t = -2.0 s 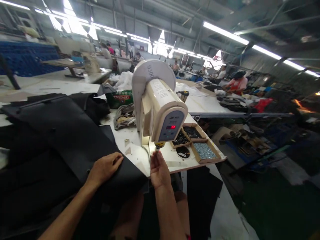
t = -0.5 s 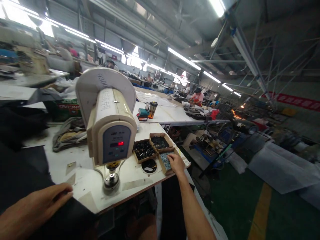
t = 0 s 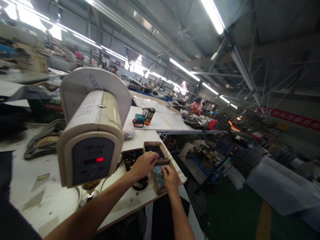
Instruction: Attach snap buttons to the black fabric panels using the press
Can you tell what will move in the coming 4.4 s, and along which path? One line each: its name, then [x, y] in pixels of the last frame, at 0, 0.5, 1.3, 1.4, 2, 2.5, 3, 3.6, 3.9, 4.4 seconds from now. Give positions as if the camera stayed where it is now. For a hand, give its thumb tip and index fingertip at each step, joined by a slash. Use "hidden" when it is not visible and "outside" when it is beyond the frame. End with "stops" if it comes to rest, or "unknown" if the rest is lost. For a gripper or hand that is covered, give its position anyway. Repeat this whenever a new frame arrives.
small silver snap part: [163, 169] [165, 171] [165, 168] [166, 168] [92, 196] [96, 193] [101, 193] hidden hidden hidden
black snap button cap: hidden hidden [163, 161] [152, 180] [59, 211] [65, 206] [89, 196] hidden hidden hidden
left hand: [156, 159]/[159, 159] [157, 154]/[158, 156] [162, 164]/[162, 163] [151, 183]/[153, 182] [56, 215]/[61, 211] [63, 209]/[70, 205] [90, 195]/[93, 192] [14, 222]/[32, 213] outside outside
right hand: [164, 169]/[162, 170] [164, 171]/[164, 170] [165, 169]/[165, 168] [166, 169]/[167, 167] [92, 196]/[94, 194] [97, 194]/[100, 187] [102, 192]/[104, 187] [120, 190]/[116, 190] outside outside

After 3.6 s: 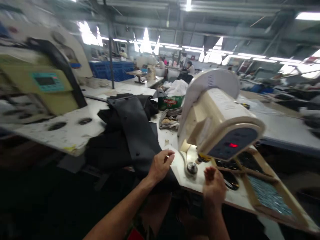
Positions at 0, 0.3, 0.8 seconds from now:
black fabric panel: [141, 139] [139, 141] [140, 130]
left hand: [173, 155]/[174, 155] [150, 165]/[151, 167] [141, 156]/[142, 151]
right hand: [216, 172]/[210, 170] [167, 162]/[165, 160] [160, 150]/[160, 152]

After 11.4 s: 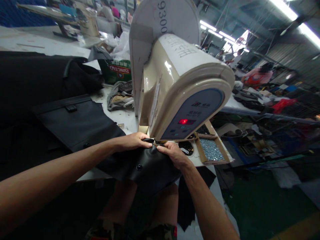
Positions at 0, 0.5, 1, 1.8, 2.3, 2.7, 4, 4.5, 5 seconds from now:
black fabric panel: [107, 139] [108, 138] [108, 138] [106, 143] [105, 144] [104, 143] [104, 141] [103, 140] [100, 143]

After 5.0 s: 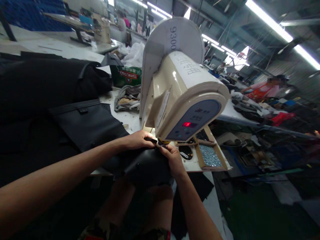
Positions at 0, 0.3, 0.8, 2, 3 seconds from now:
black fabric panel: [107, 140] [102, 147] [98, 152] stops
left hand: [155, 148]/[156, 148] [145, 163]/[144, 163] [142, 168]/[143, 166] stops
right hand: [161, 149]/[158, 149] [160, 158]/[159, 158] [157, 151]/[156, 149] [158, 147]/[159, 155] [159, 146]/[160, 155]

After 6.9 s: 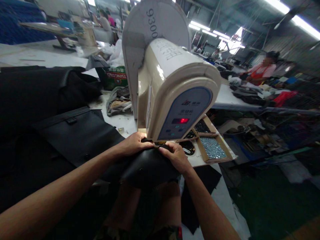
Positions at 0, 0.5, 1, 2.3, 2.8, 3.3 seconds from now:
black fabric panel: [103, 144] [93, 153] [91, 151] [91, 154] [106, 155] [104, 155]
left hand: [155, 145]/[154, 144] [139, 167]/[138, 167] [139, 168]/[138, 167] [143, 164]/[145, 154] [153, 153]/[155, 150] [153, 153]/[157, 151]
right hand: [160, 149]/[161, 152] [156, 155]/[158, 150] [156, 150]/[155, 152] [158, 149]/[161, 155] [157, 148]/[160, 154] [161, 145]/[162, 148]

